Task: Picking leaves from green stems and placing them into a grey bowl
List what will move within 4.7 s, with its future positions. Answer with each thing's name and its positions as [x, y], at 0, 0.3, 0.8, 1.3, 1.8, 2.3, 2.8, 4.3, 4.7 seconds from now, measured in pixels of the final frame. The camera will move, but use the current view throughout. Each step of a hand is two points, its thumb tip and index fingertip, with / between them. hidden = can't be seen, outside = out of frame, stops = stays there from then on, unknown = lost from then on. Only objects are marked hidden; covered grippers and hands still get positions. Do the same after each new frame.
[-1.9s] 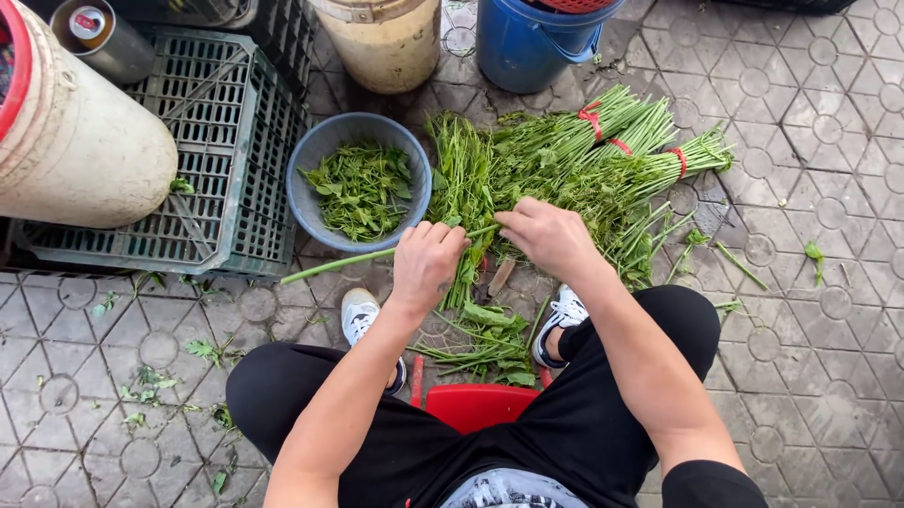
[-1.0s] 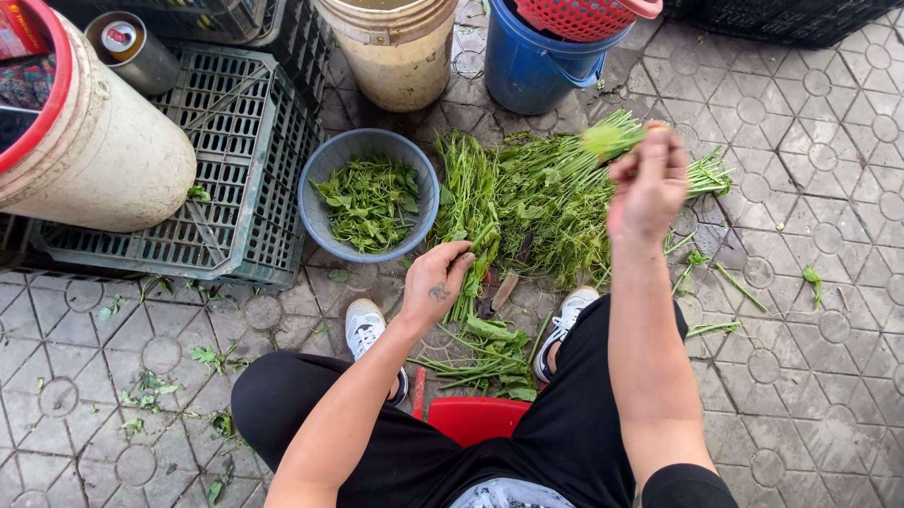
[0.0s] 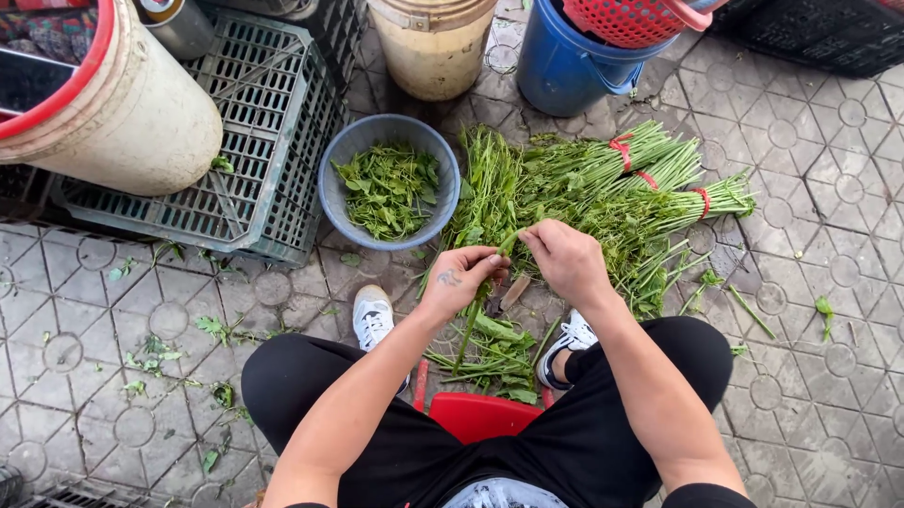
long green stem with leaves: [484, 289] [510, 310] [446, 233] [455, 222] [528, 236] [509, 233] [510, 244] [507, 253] [505, 251]
left hand: [503, 259]/[509, 253] [525, 272]/[529, 268] [428, 201]/[436, 190] [453, 209]/[467, 205] [453, 205]/[452, 199] [499, 244]/[500, 227] [499, 256]/[511, 235] [497, 256]/[510, 254] [500, 256]/[515, 243]
right hand: [523, 235]/[528, 239] [530, 251]/[534, 256] [505, 329]/[514, 332] [542, 292]/[552, 293] [552, 224]/[548, 229] [557, 229]/[561, 225] [541, 248]/[540, 244] [527, 242]/[515, 233] [530, 226]/[525, 225]

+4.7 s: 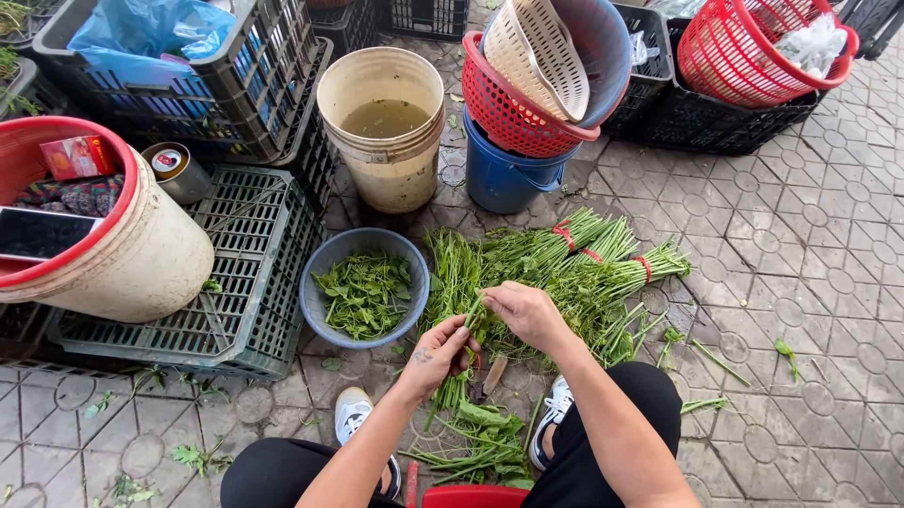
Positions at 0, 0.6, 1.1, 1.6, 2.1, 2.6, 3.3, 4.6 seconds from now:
long green stem with leaves: [468, 325] [457, 331] [457, 318] [453, 346] [479, 333] [500, 370] [442, 322] [462, 335]
left hand: [464, 330]/[476, 317] [455, 323]/[459, 311] [466, 329]/[463, 316] [469, 352]/[466, 330] [473, 343]/[473, 323] [478, 387]/[499, 363] [431, 332]/[429, 326] [458, 336]/[459, 333]
right hand: [484, 299]/[480, 300] [477, 340]/[470, 337] [493, 341]/[500, 335] [480, 346]/[476, 346] [493, 309]/[490, 303] [518, 252]/[514, 244] [465, 325]/[465, 324] [468, 334]/[466, 331]

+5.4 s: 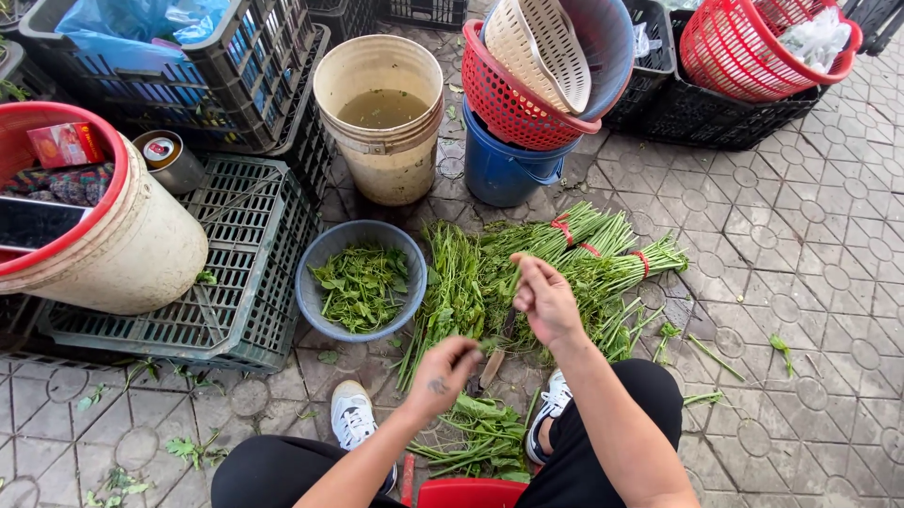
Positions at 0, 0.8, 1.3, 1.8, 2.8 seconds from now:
long green stem with leaves: [480, 349] [454, 320] hidden hidden hidden
left hand: [479, 359]/[485, 356] [447, 322]/[449, 322] [324, 277]/[316, 260] [316, 260]/[316, 252] [363, 225]/[366, 219]
right hand: [523, 264]/[512, 260] [466, 318]/[459, 304] [466, 354]/[469, 353] [451, 387]/[464, 389] [513, 317]/[517, 322]

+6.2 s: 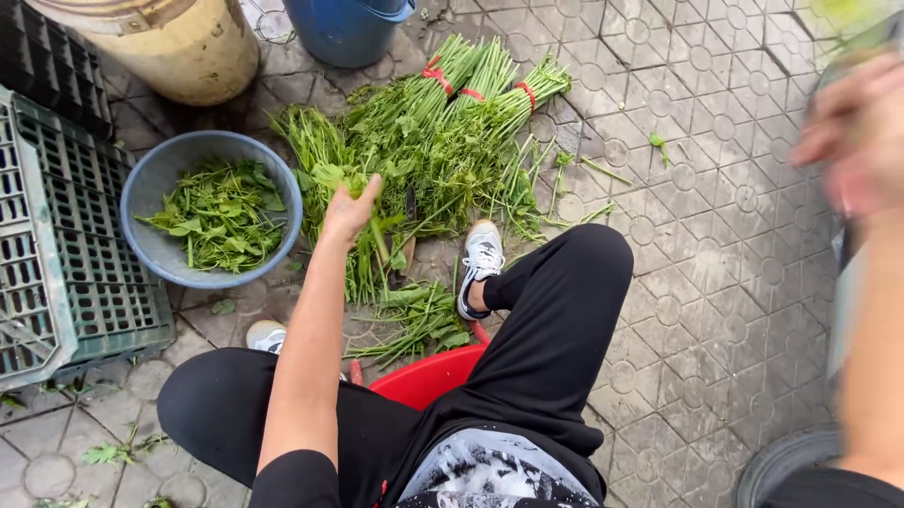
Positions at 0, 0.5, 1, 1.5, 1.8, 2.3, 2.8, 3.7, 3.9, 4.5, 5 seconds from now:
green stem with leaves and curly tendrils: [855, 35] [528, 182] [356, 171] [328, 187] [326, 192] [300, 177] [306, 186] [304, 173] [246, 194] [140, 173] [210, 183]
left hand: [377, 175]/[348, 188] [419, 185]/[414, 182] [349, 193]/[356, 176] [285, 220]/[303, 210] [281, 211]/[292, 211] [283, 191]/[289, 186] [286, 192]/[294, 191] [278, 217]/[284, 210] [237, 217]/[241, 209] [135, 209]/[145, 199] [190, 209]/[198, 196]
right hand: [820, 92]/[789, 96] [534, 236]/[527, 219] [414, 301]/[408, 273] [409, 164]/[391, 144] [426, 132]/[426, 149] [501, 134]/[497, 106] [357, 164]/[353, 162] [355, 86]/[355, 87] [428, 26]/[437, 35] [271, 95]/[263, 77] [239, 147]/[220, 131]

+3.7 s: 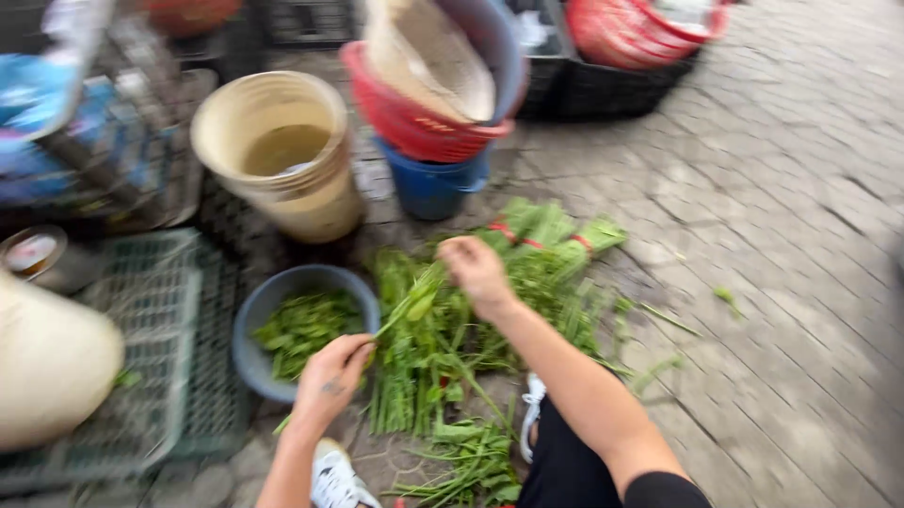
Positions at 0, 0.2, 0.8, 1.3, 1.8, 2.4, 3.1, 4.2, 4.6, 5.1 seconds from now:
green stem with leaves and curly tendrils: [395, 313] [350, 329] [285, 312] [330, 322] [346, 316] [380, 310] [364, 308] [361, 314] [375, 304] [383, 307]
left hand: [369, 349]/[374, 343] [340, 348]/[343, 341] [274, 339]/[281, 331] [310, 341]/[318, 331] [325, 339]/[325, 325] [372, 339]/[368, 316] [365, 310]/[372, 310] [355, 304]/[366, 297] [371, 298]/[376, 295] [386, 306]/[390, 301]
right hand: [445, 249]/[444, 249] [505, 205]/[511, 212] [382, 256]/[379, 242] [357, 298]/[348, 286] [377, 299]/[377, 292] [391, 292]/[385, 287] [374, 306]/[373, 301] [396, 329]/[389, 320] [391, 318]/[391, 320] [390, 317]/[396, 320]

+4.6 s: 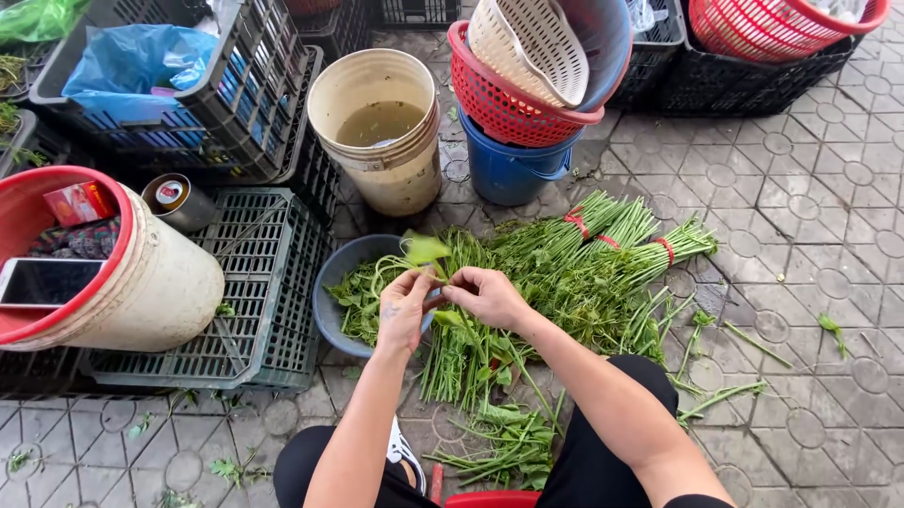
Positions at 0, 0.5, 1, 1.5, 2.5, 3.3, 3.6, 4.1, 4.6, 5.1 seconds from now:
green stem with leaves and curly tendrils: [435, 275] [442, 279] [472, 268] [464, 287] [460, 292] [381, 286] [406, 291] [474, 323] [417, 274] [392, 275]
left hand: [432, 269]/[437, 267] [445, 278]/[449, 274] [457, 289]/[466, 286] [451, 297]/[455, 293] [453, 309]/[454, 302] [382, 299]/[389, 295] [404, 304]/[410, 301] [463, 311]/[468, 306] [420, 273]/[421, 268] [403, 287]/[400, 281]
right hand: [449, 290]/[448, 292] [448, 289]/[453, 293] [473, 259]/[473, 262] [488, 282]/[485, 272] [471, 254]/[467, 252] [433, 243]/[428, 227] [422, 266]/[415, 255] [463, 267]/[458, 266] [509, 316]/[508, 314] [575, 300]/[569, 289]

